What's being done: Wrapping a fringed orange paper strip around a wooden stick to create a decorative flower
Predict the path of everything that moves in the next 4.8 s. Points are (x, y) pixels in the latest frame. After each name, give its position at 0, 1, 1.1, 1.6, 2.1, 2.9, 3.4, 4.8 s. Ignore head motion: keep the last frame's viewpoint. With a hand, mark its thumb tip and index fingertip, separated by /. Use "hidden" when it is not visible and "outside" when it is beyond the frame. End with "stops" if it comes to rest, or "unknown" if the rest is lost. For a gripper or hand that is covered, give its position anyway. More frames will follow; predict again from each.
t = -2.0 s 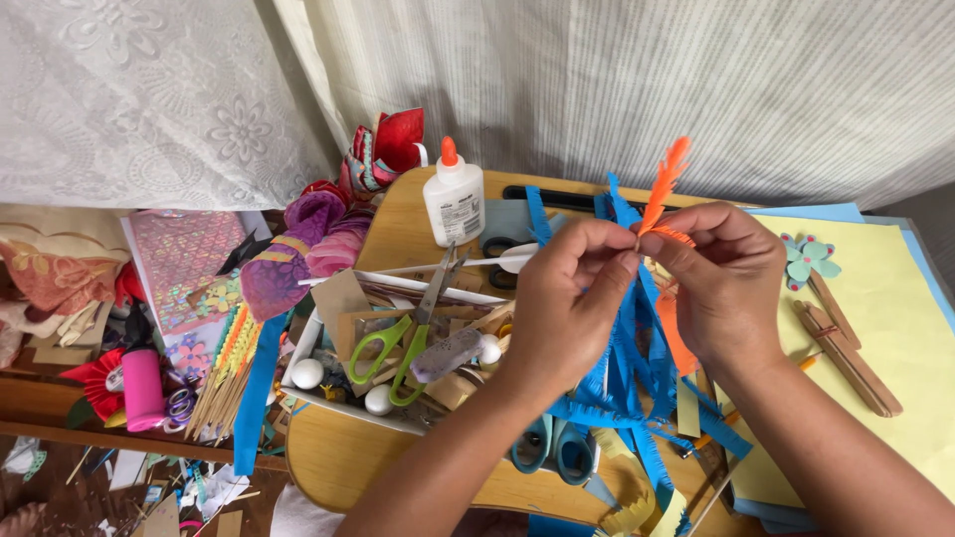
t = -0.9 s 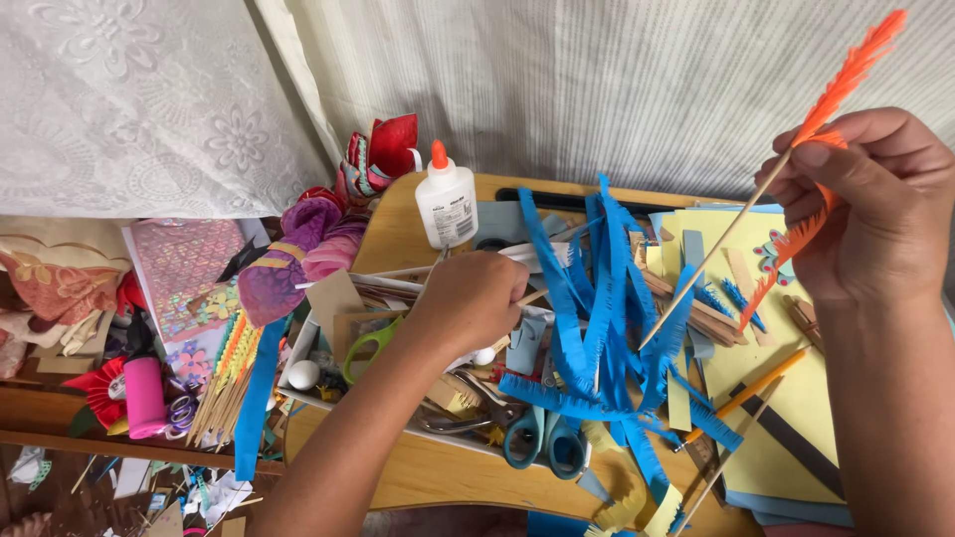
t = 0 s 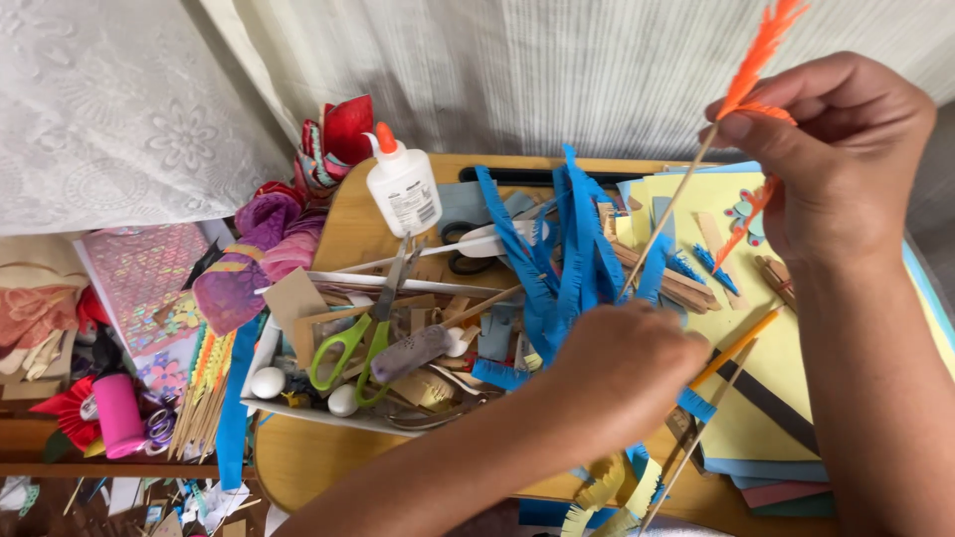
wooden stick wrapped with fringed orange paper: (712, 137) (803, 85) (801, 97) (724, 146) (639, 190) (619, 212) (627, 212) (589, 213)
plain thin wooden skewer: (698, 436) (633, 268) (608, 302) (481, 257) (598, 343) (592, 353) (499, 396) (516, 410)
left hand: (640, 365)/(659, 385) (643, 304)/(613, 322) (620, 349)/(613, 350) (480, 287)/(444, 276) (613, 342)/(603, 350) (606, 377)/(613, 362) (488, 345)/(515, 304) (556, 255)/(568, 202)
right hand: (717, 120)/(751, 109) (839, 68)/(891, 51) (847, 70)/(891, 59) (759, 119)/(783, 111) (648, 193)/(663, 177) (632, 206)/(646, 180) (646, 204)/(664, 163) (603, 219)/(596, 209)

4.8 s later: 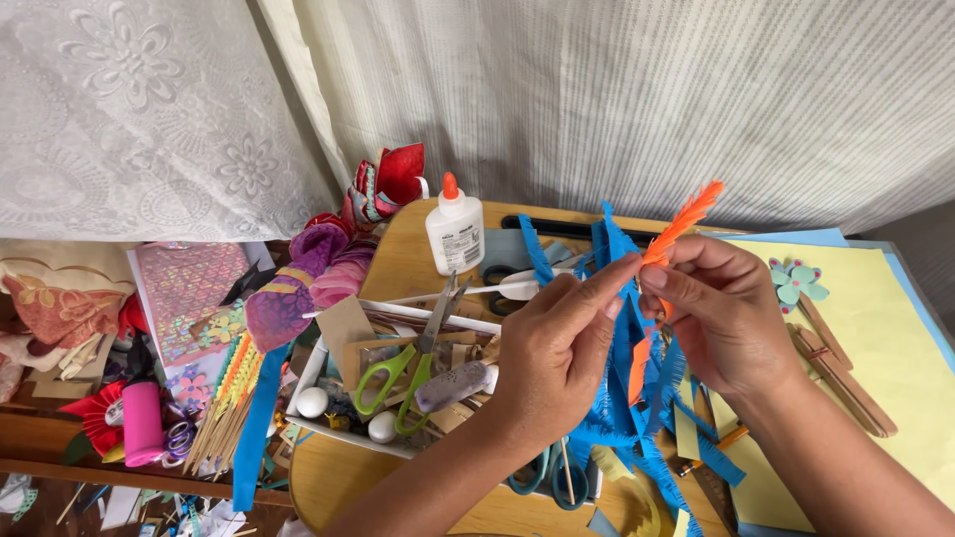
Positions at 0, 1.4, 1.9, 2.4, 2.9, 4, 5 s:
left hand: (610, 303)/(628, 256) (610, 303)/(627, 256) (604, 305)/(617, 261) (601, 307)/(613, 275) (627, 319)/(632, 273) (615, 314)/(617, 301) (622, 315)/(620, 314)
right hand: (652, 274)/(646, 264) (648, 277)/(649, 261) (645, 275)/(656, 244) (642, 279)/(659, 230) (643, 281)/(662, 227) (640, 285)/(661, 200) (652, 276)/(699, 178)

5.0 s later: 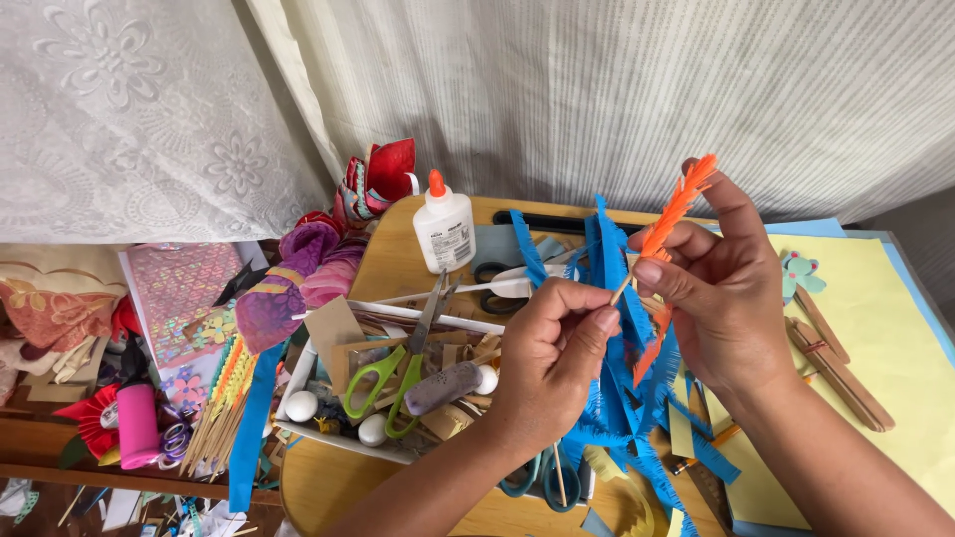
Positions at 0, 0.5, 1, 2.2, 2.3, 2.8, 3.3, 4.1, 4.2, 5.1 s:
left hand: (611, 315)/(610, 313) (608, 313)/(616, 311) (611, 311)/(621, 314) (615, 315)/(640, 315) (614, 314)/(639, 317) (628, 328)/(632, 311) (624, 322)/(625, 323) (618, 321)/(629, 317) (617, 320)/(628, 315) (613, 315)/(638, 317)
right hand: (641, 274)/(689, 171) (643, 267)/(669, 174) (648, 267)/(675, 183) (658, 271)/(658, 174) (661, 274)/(659, 168) (654, 265)/(701, 171) (656, 257)/(748, 159) (657, 261)/(699, 158) (659, 263)/(698, 159) (657, 267)/(687, 163)

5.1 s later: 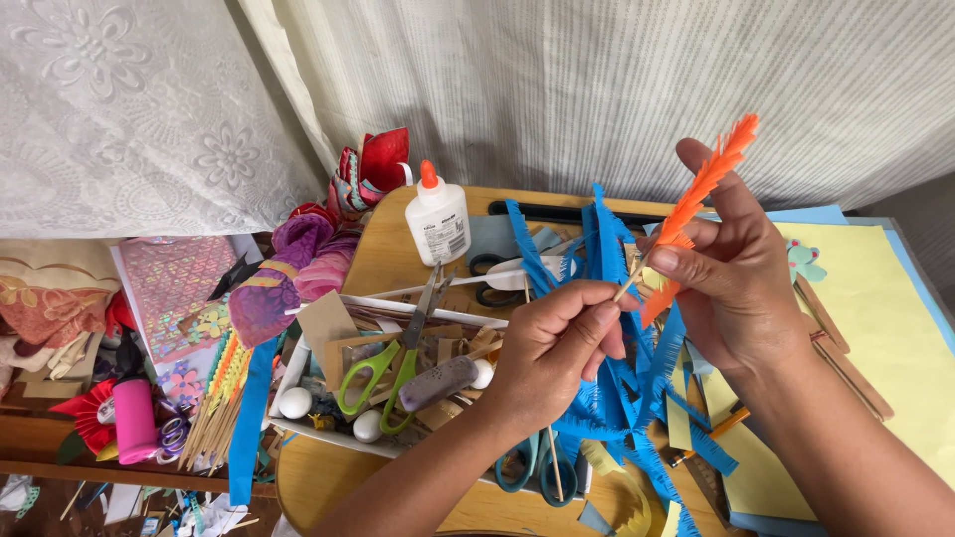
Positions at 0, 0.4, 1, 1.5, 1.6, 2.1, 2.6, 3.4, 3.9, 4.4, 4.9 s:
wooden stick wrapped with fringed orange paper: (648, 258) (648, 255) (651, 244) (654, 247) (652, 244) (655, 240) (651, 238) (655, 239) (663, 242) (665, 247) (671, 246)
left hand: (611, 308)/(636, 309) (611, 308)/(641, 315) (621, 316)/(616, 314) (624, 318)/(620, 316) (618, 314)/(617, 311) (608, 307)/(613, 306) (604, 305)/(599, 301) (605, 306)/(613, 304) (606, 307)/(628, 307) (610, 311)/(636, 316) (621, 315)/(647, 325)
right hand: (656, 258)/(687, 150) (659, 258)/(687, 152) (671, 238)/(707, 156) (673, 245)/(711, 157) (672, 239)/(712, 155) (673, 237)/(748, 136) (674, 234)/(755, 132) (674, 236)/(732, 137) (677, 238)/(726, 125) (679, 251)/(724, 123) (677, 248)/(728, 129)

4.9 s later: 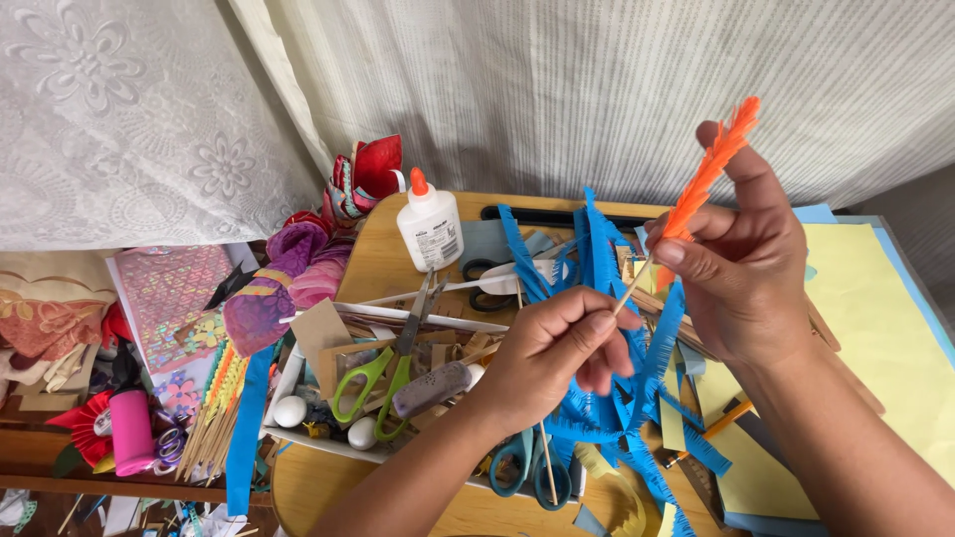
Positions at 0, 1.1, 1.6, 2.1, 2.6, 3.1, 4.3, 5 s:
left hand: (610, 317)/(637, 327) (611, 323)/(629, 326) (607, 319)/(628, 322) (615, 324)/(621, 318) (608, 321)/(614, 315) (600, 314)/(608, 313) (596, 310)/(616, 314) (612, 327)/(625, 317)
right hand: (663, 249)/(711, 132) (664, 260)/(713, 119) (657, 253)/(718, 116) (646, 246)/(763, 121) (644, 244)/(762, 119) (653, 244)/(750, 115) (665, 238)/(729, 116) (665, 238)/(739, 116)

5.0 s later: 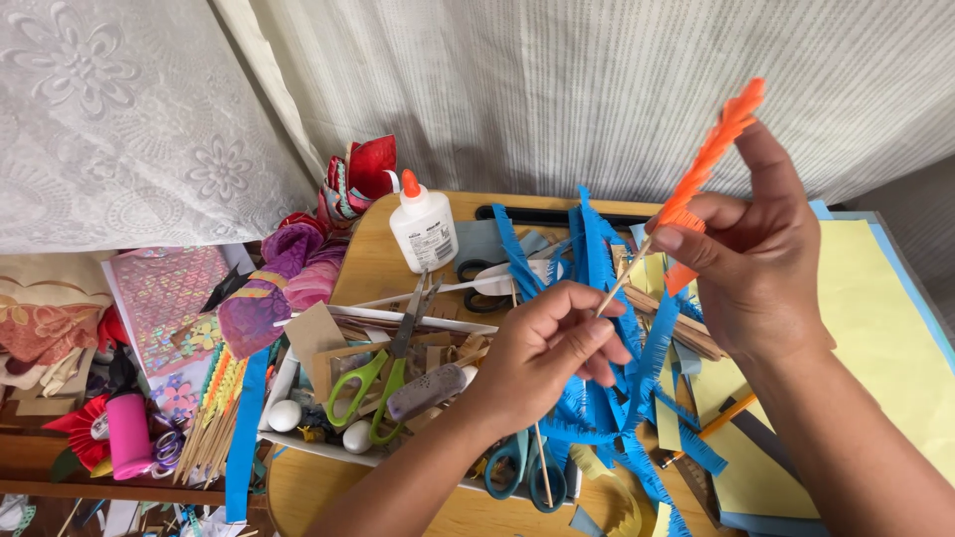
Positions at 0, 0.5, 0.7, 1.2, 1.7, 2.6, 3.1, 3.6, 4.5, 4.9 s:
wooden stick wrapped with fringed orange paper: (654, 236) (648, 236) (612, 258) (571, 248) (572, 257) (591, 257) (645, 234) (636, 232) stops
left hand: (606, 327)/(620, 317) (600, 317)/(617, 307) (596, 314)/(596, 251) (555, 287)/(565, 240) (558, 297)/(565, 245) (573, 302)/(581, 257) (612, 332)/(617, 305) (616, 337)/(606, 333) stops
right hand: (659, 236)/(733, 113) (653, 239)/(707, 122) (617, 263)/(684, 147) (679, 216)/(607, 178) (588, 300)/(552, 252) (598, 275)/(590, 256) (654, 236)/(652, 222) (648, 241)/(640, 223) (643, 244)/(632, 229) (645, 243)/(627, 230)

